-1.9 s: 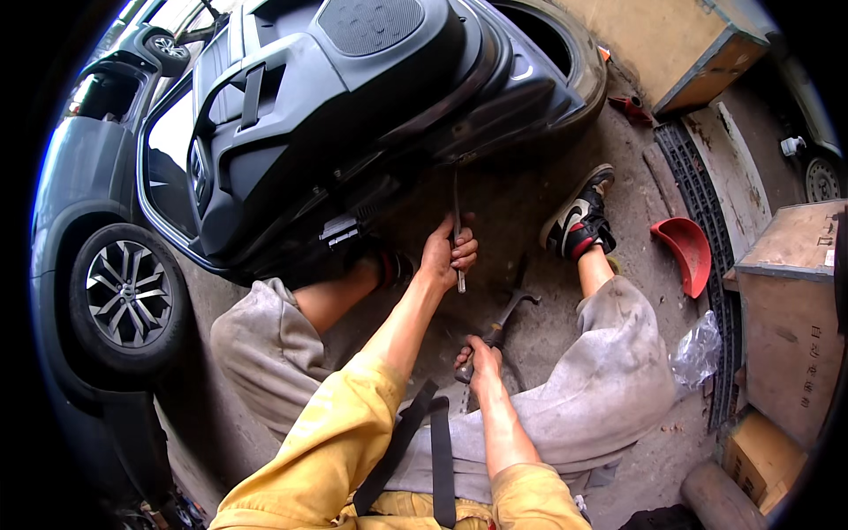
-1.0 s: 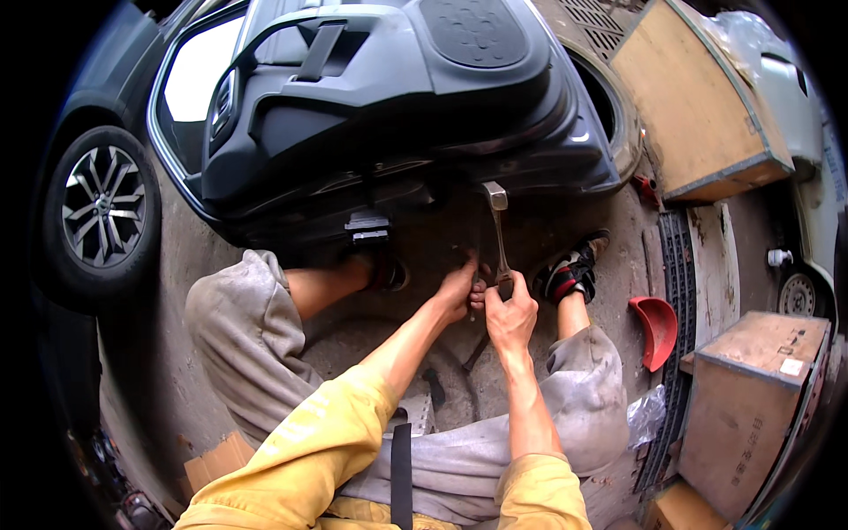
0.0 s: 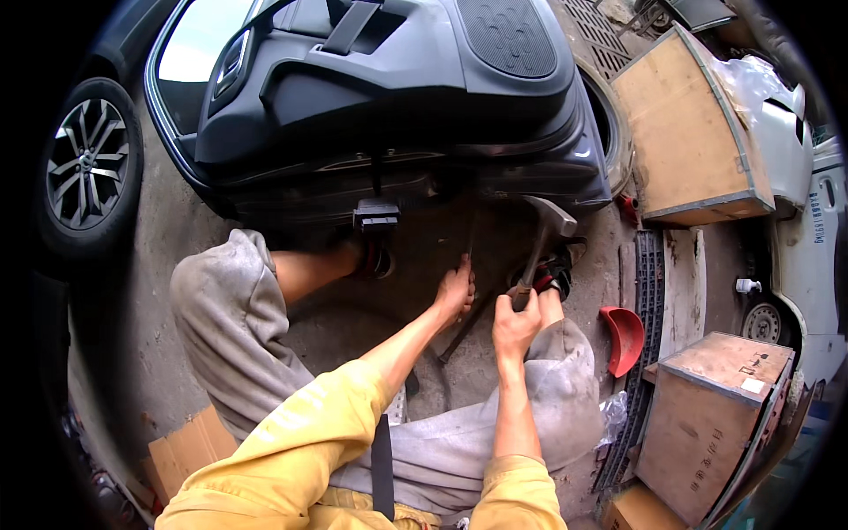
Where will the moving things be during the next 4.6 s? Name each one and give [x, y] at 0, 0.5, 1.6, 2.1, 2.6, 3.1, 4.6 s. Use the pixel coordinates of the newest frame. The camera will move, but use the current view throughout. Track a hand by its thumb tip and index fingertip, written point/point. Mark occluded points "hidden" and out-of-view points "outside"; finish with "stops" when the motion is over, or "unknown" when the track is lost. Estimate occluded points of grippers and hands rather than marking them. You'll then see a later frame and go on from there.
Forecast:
claw hammer with grey and yellow handle: [535, 254] [576, 295] [500, 269] [633, 332] [511, 283] [677, 360] [554, 260]
flat steel chisel bar: [469, 254] [465, 253] [436, 275] [433, 263] [440, 266] [473, 255] [472, 255]
left hand: [462, 254]/[467, 281] [462, 251]/[466, 279] [437, 268]/[435, 298] [429, 256]/[431, 286] [440, 263]/[438, 293] [469, 248]/[468, 279] [467, 253]/[465, 283]
right hand: [507, 294]/[512, 291] [526, 280]/[532, 277] [476, 302]/[479, 298] [540, 287]/[548, 281] [481, 314]/[480, 318] [588, 294]/[596, 289] [524, 302]/[527, 299]

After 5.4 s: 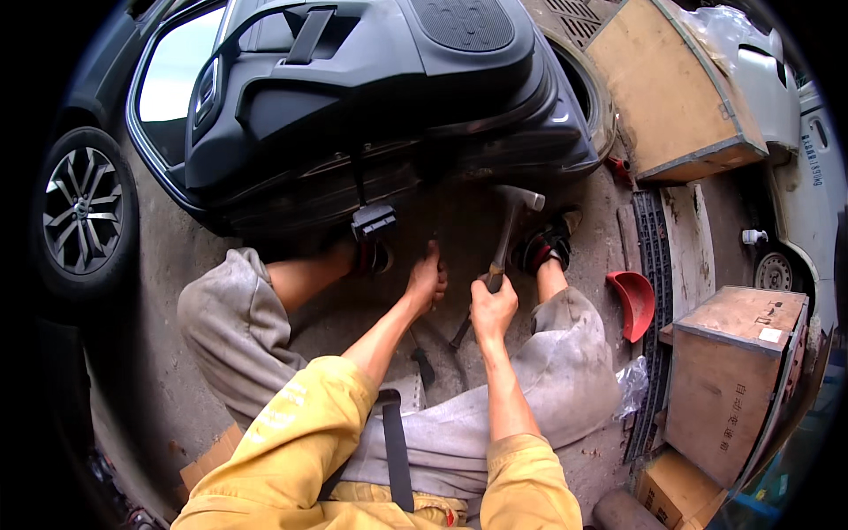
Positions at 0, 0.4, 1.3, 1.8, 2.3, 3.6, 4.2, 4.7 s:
claw hammer with grey and yellow handle: [505, 241] [674, 338] [485, 244] [457, 242] [474, 227] [600, 171] [465, 161] [450, 290]
flat steel chisel bar: [436, 245] [420, 251] [418, 279] [432, 257] [413, 268] [389, 255] [395, 271] [401, 252]
left hand: [432, 241]/[436, 272] [420, 242]/[423, 272] [414, 250]/[418, 275] [427, 255]/[426, 288] [411, 265]/[414, 295] [386, 262]/[397, 294] [390, 274]/[395, 307] [401, 245]/[405, 277]
right hand: [483, 281]/[484, 282] [575, 256]/[590, 249] [472, 276]/[475, 272] [451, 287]/[455, 280] [485, 272]/[491, 261] [607, 221]/[611, 214] [475, 220]/[484, 203] [419, 328]/[422, 329]

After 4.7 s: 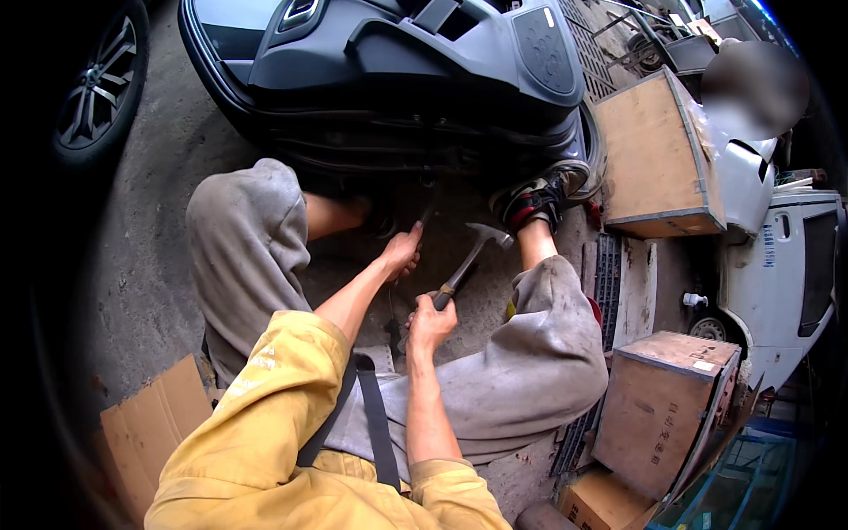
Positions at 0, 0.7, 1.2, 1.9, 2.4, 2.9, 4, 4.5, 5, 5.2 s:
claw hammer with grey and yellow handle: [464, 268] [617, 235] [508, 205] [485, 227] [637, 229] [494, 229] [514, 220] [469, 224] [451, 235] [489, 214]
flat steel chisel bar: [421, 225] [419, 222] [420, 226] [406, 238] [414, 222] [409, 233] [409, 225] [394, 227] [397, 241] [386, 239]
left hand: [424, 220]/[417, 249] [422, 212]/[419, 240] [418, 218]/[418, 243] [409, 231]/[406, 258] [413, 213]/[413, 240] [409, 223]/[411, 251] [407, 215]/[408, 243] [391, 222]/[395, 251] [385, 235]/[390, 263] [381, 237]/[386, 264]
right hand: [426, 295]/[429, 297] [536, 194]/[540, 193] [480, 232]/[479, 233] [463, 252]/[462, 256] [554, 193]/[556, 190] [467, 256]/[466, 262] [474, 227]/[475, 227] [445, 258]/[447, 261] [422, 252]/[435, 262] [459, 241]/[469, 250]

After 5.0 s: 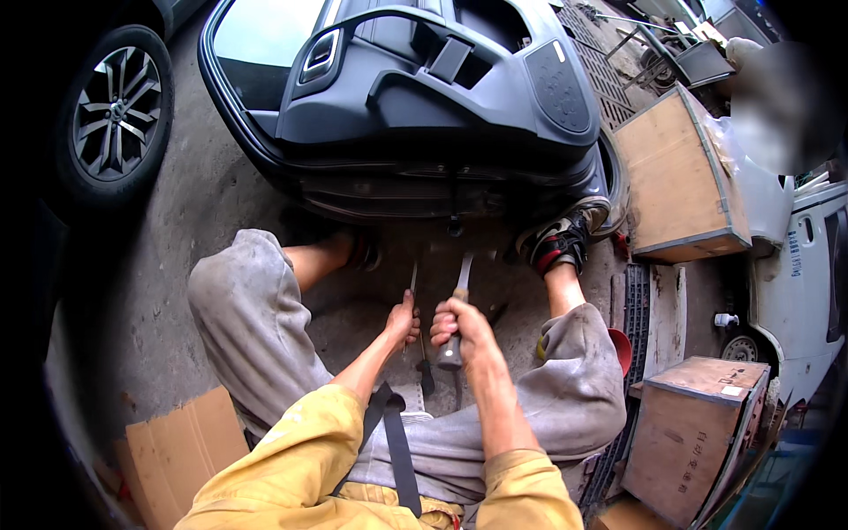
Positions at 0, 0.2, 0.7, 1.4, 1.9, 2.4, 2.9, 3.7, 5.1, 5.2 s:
claw hammer with grey and yellow handle: [461, 289] [497, 267] [458, 281] [440, 272] [441, 261] [477, 225] [436, 244] [459, 241] [446, 249] [460, 252]
flat steel chisel bar: [412, 291] [401, 290] [405, 296] [416, 275] [417, 279] [403, 281] [405, 277] [414, 280] [406, 277] [400, 282]
left hand: [400, 286]/[406, 313] [396, 287]/[403, 314] [402, 292]/[406, 320] [409, 265]/[421, 292] [405, 269]/[420, 294] [395, 267]/[409, 293] [402, 275]/[414, 302] [404, 268]/[416, 297] [390, 267]/[406, 294] [388, 267]/[404, 294]
right hand: [433, 306]/[447, 316] [468, 295]/[479, 304] [438, 314]/[440, 317] [434, 309]/[437, 305] [436, 286]/[437, 283] [446, 260]/[449, 265] [426, 282]/[431, 290] [437, 275]/[440, 284] [431, 284]/[437, 292] [440, 287]/[442, 299]

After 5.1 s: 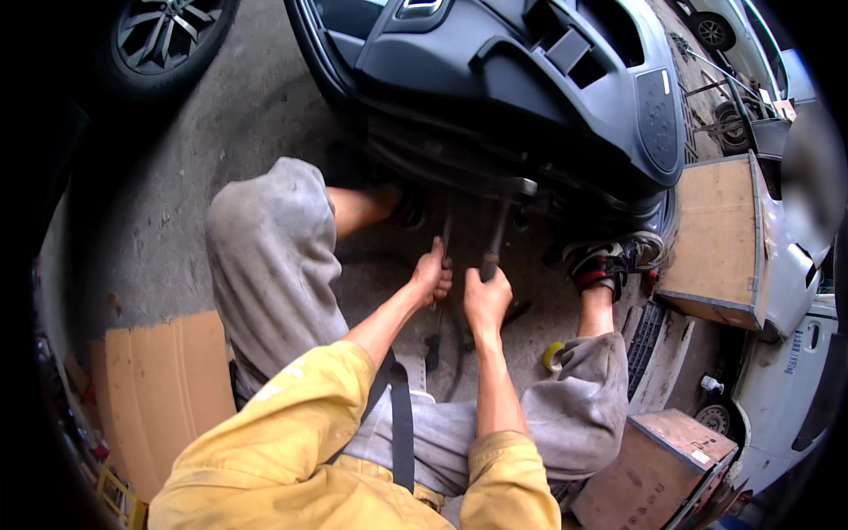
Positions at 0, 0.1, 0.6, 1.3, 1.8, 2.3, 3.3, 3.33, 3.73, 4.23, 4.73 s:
claw hammer with grey and yellow handle: [498, 235] [512, 242] [548, 287] [519, 253] [550, 245] [544, 230] [503, 249] [515, 250] [535, 283] [604, 265] [648, 273]
flat steel chisel bar: [444, 248] [436, 251] [473, 261] [467, 268] [468, 272] [468, 267] [451, 274] [458, 268] [462, 266] [477, 267] [478, 270]
left hand: [431, 233]/[439, 265] [429, 232]/[437, 264] [469, 243]/[473, 274] [462, 251]/[472, 274] [463, 254]/[474, 274] [464, 250]/[472, 272] [454, 251]/[462, 275] [456, 250]/[463, 275] [458, 250]/[463, 272] [472, 251]/[480, 273] [472, 249]/[481, 270]
right hand: [473, 265]/[476, 274] [482, 270]/[480, 282] [511, 301]/[510, 314] [499, 277]/[497, 283] [510, 271]/[508, 278] [513, 256]/[503, 271] [485, 274]/[483, 283] [491, 274]/[487, 283] [505, 301]/[488, 313] [578, 287]/[553, 297] [624, 291]/[589, 285]

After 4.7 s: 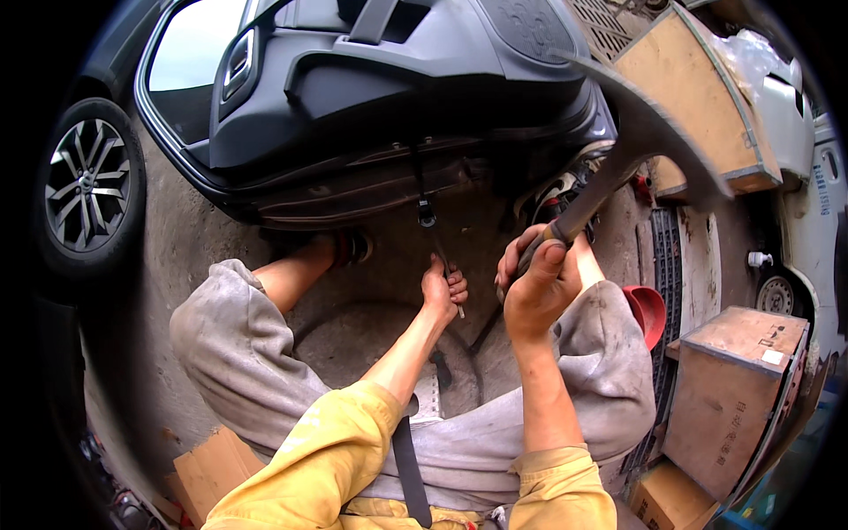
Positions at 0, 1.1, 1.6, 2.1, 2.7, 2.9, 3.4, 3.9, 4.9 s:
claw hammer with grey and yellow handle: [590, 199] [521, 242] [453, 320] [449, 331] [484, 314] [492, 312] stops
flat steel chisel bar: [445, 268] [438, 294] [385, 341] [386, 340] [413, 339] [413, 332] [432, 327] stops
black-handled screwdriver: [437, 359] [437, 359] [437, 359] [437, 359] [437, 359] [438, 347] [433, 315] [411, 244] [382, 241]
left hand: [431, 250]/[450, 266] [421, 269]/[433, 289] [388, 317]/[387, 332] [394, 315]/[392, 325] [393, 327]/[386, 342] [384, 327]/[381, 346] [390, 319]/[383, 328] [370, 260]/[382, 281] [339, 252]/[355, 259]
right hand: [555, 243]/[522, 248] [508, 264]/[503, 286] [452, 328]/[463, 334] [446, 341]/[459, 341] [470, 335]/[481, 329] [435, 347]/[439, 341] [416, 331]/[428, 322] [397, 236]/[393, 244] [374, 235]/[377, 238]

